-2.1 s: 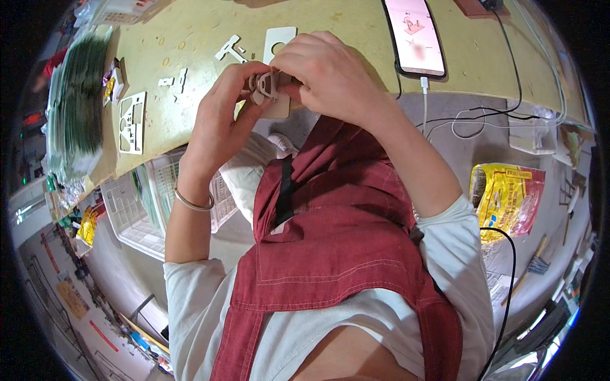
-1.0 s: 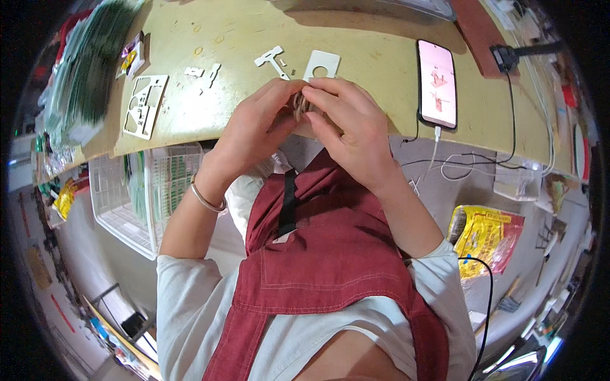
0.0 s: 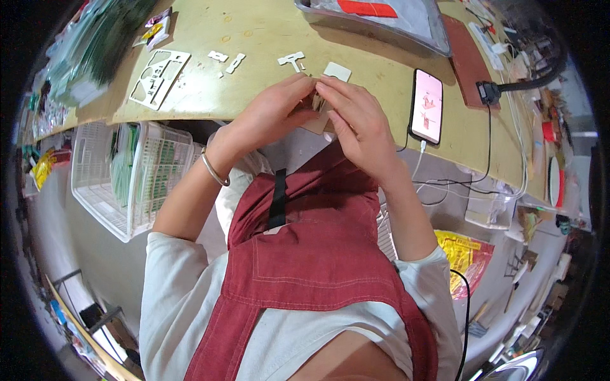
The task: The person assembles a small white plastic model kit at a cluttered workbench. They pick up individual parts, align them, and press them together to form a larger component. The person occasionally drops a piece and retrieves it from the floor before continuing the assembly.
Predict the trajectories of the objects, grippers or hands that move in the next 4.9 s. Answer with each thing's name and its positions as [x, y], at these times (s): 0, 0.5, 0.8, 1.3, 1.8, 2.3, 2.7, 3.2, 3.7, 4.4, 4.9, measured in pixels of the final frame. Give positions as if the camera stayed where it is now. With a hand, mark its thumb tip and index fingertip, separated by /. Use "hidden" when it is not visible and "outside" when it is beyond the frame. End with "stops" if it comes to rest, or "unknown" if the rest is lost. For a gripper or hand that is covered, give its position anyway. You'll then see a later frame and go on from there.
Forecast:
rectangular base plate with round hole and slots: [331, 86] [331, 86] [331, 86] [331, 86] [331, 86] [329, 94] [345, 81] [337, 43] [342, 46] [330, 87] [335, 90]
white triangular bracket: [315, 100] [317, 101] [317, 103] [318, 101] [318, 104] [321, 103] [320, 84] [325, 68] [333, 61] [312, 111] [317, 119]
white triangular bracket: [320, 101] [323, 103] [324, 105] [326, 104] [328, 108] [330, 106] [324, 89] [334, 74] [340, 67] [313, 114] [317, 122]
left hand: [311, 113]/[314, 96] [315, 117]/[318, 85] [318, 118]/[311, 95] [311, 122]/[303, 100] [295, 133]/[294, 98] [300, 146]/[306, 123] [295, 143]/[300, 120] [293, 143]/[300, 120] [295, 139]/[298, 116] [323, 129]/[310, 92] [329, 139]/[315, 103]
right hand: [334, 113]/[320, 87] [335, 115]/[322, 89] [335, 114]/[323, 89] [337, 114]/[331, 79] [326, 145]/[342, 119] [327, 134]/[315, 139] [346, 113]/[345, 118] [357, 72]/[370, 80] [374, 69]/[378, 80] [345, 136]/[348, 133] [347, 141]/[353, 117]

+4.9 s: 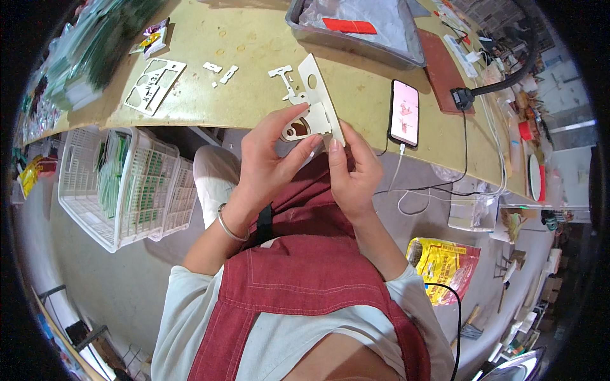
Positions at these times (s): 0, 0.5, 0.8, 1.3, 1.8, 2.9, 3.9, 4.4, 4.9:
rectangular base plate with round hole and slots: [321, 98] [316, 103] [318, 99] [309, 104] [298, 107] [296, 144] [243, 150] [230, 171] [241, 168]
white triangular bracket: [307, 122] [301, 126] [303, 125] [306, 129] [297, 129] [314, 166] [266, 181] [267, 174] [263, 185]
white triangular bracket: [305, 128] [299, 132] [302, 131] hidden hidden hidden [273, 188] [275, 179] [273, 189]
left hand: [317, 141]/[304, 110] [307, 144]/[301, 112] [314, 144]/[301, 109] [311, 144]/[302, 109] [304, 146]/[292, 113] [290, 159]/[291, 144] [240, 168]/[246, 158] [231, 181]/[237, 171] [249, 175]/[251, 164]
right hand: [333, 144]/[337, 122] [326, 150]/[332, 126] [329, 147]/[335, 122] [325, 150]/[329, 127] [314, 150]/[317, 126] [323, 136]/[311, 118] [296, 178]/[290, 168] [277, 173]/[275, 168] [274, 172]/[269, 160]

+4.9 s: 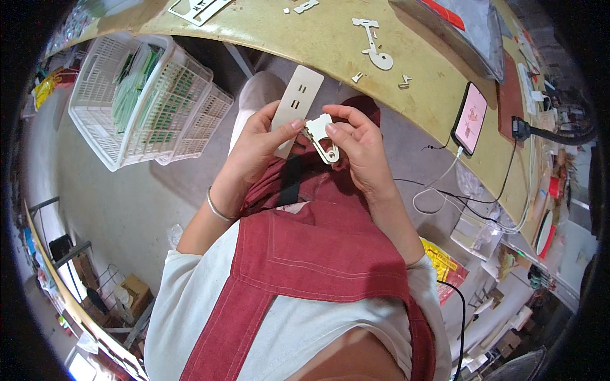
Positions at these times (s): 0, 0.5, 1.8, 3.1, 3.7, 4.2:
rectangular base plate with round hole and slots: [295, 109] [296, 111] [330, 109] [333, 114] stops
white triangular bracket: [322, 136] [317, 137] [361, 112] [361, 114] [363, 113] [368, 113]
white triangular bracket: [321, 144] [318, 142] [355, 120] [350, 139] stops
left hand: [300, 120]/[303, 108] [299, 115]/[304, 107] [325, 136]/[336, 101] [330, 140]/[335, 111] [330, 134]/[337, 106] [330, 134]/[341, 104]
right hand: [328, 126]/[324, 110] [330, 135]/[324, 108] [358, 112]/[356, 112] [348, 132]/[358, 103] [351, 132]/[361, 103] [353, 132]/[363, 104]

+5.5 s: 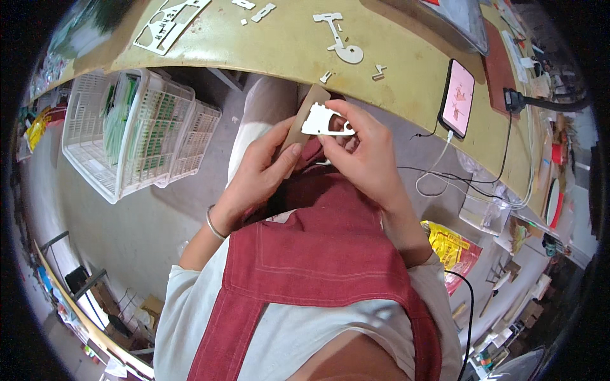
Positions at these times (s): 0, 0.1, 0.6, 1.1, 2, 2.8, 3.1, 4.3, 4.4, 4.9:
rectangular base plate with round hole and slots: [303, 124] [304, 121] [310, 118] [308, 119] [310, 117] [312, 113] [311, 115] [302, 116] [295, 113] [284, 95]
white triangular bracket: [325, 122] [326, 119] [333, 121] [331, 123] [333, 120] [336, 116] [333, 116] [308, 85] [300, 81] [294, 69]
left hand: [299, 145]/[303, 118] [302, 144]/[305, 115] [306, 147]/[310, 111] [302, 148]/[308, 114] [303, 146]/[308, 112] [305, 143]/[312, 111] [306, 144]/[314, 109] [299, 122]/[306, 101] [290, 116]/[299, 99] [275, 95]/[279, 91]
right hand: [325, 137]/[328, 108] [326, 135]/[330, 106] [329, 137]/[337, 105] [326, 138]/[333, 107] [327, 135]/[334, 103] [329, 132]/[336, 100] [329, 132]/[334, 99] [351, 122]/[373, 67] [364, 136]/[369, 107] [344, 155]/[335, 145]

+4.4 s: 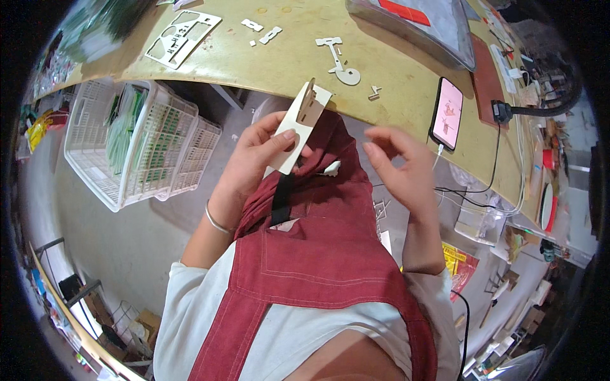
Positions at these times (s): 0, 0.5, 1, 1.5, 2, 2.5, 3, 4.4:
rectangular base plate with round hole and slots: [300, 130] [290, 113] [286, 92] [284, 87] [284, 87] [287, 84] [282, 87] [276, 62]
white triangular bracket: [306, 101] [300, 90] [299, 76] [302, 69] [302, 69] [303, 68] [305, 80] [300, 71]
white triangular bracket: [331, 170] [330, 170] [333, 164] [333, 126] [311, 123] [325, 93] [297, 71] [304, 58]
left hand: [295, 133]/[302, 118] [281, 114]/[284, 110] [257, 95]/[260, 92] [223, 111]/[218, 97] [301, 137]/[296, 127] [274, 117]/[257, 82] [263, 101]/[257, 72] [278, 73]/[270, 41]
right hand: [362, 151]/[366, 125] [341, 171]/[333, 162] [347, 160]/[345, 155] [354, 131]/[344, 123] [328, 133]/[327, 116] [352, 99]/[349, 91] [319, 70]/[315, 65] [319, 67]/[320, 61]

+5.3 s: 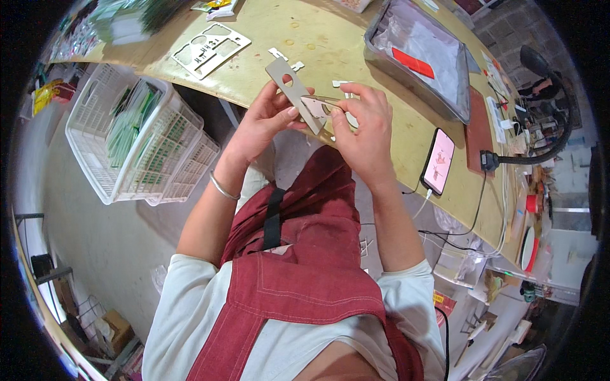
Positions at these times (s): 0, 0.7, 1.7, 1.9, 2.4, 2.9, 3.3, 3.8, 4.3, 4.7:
rectangular base plate with round hole and slots: [295, 95] [295, 95] [295, 93] [295, 94] [296, 94] [295, 93] [295, 94] [299, 93] [310, 92] [311, 91]
white triangular bracket: [316, 110] [315, 106] [316, 110] [316, 107] [316, 107] [316, 106] [315, 107] [321, 107] [330, 108] [330, 108]
white triangular bracket: [322, 98] [320, 98] [323, 99] [324, 98] [323, 98] [322, 97] [322, 98] [326, 97] [334, 98] [335, 99]
left hand: [298, 107]/[294, 74] [300, 106]/[297, 73] [299, 107]/[296, 72] [300, 106]/[296, 71] [300, 107]/[297, 72] [300, 107]/[296, 71] [300, 107]/[296, 72] [301, 106]/[299, 73] [309, 98]/[305, 73] [307, 98]/[309, 74]
right hand: [335, 113]/[338, 109] [338, 109]/[340, 103] [337, 115]/[340, 107] [338, 113]/[341, 106] [335, 115]/[340, 109] [336, 114]/[339, 108] [336, 115]/[339, 109] [344, 112]/[346, 107] [349, 110]/[347, 109] [349, 109]/[350, 108]

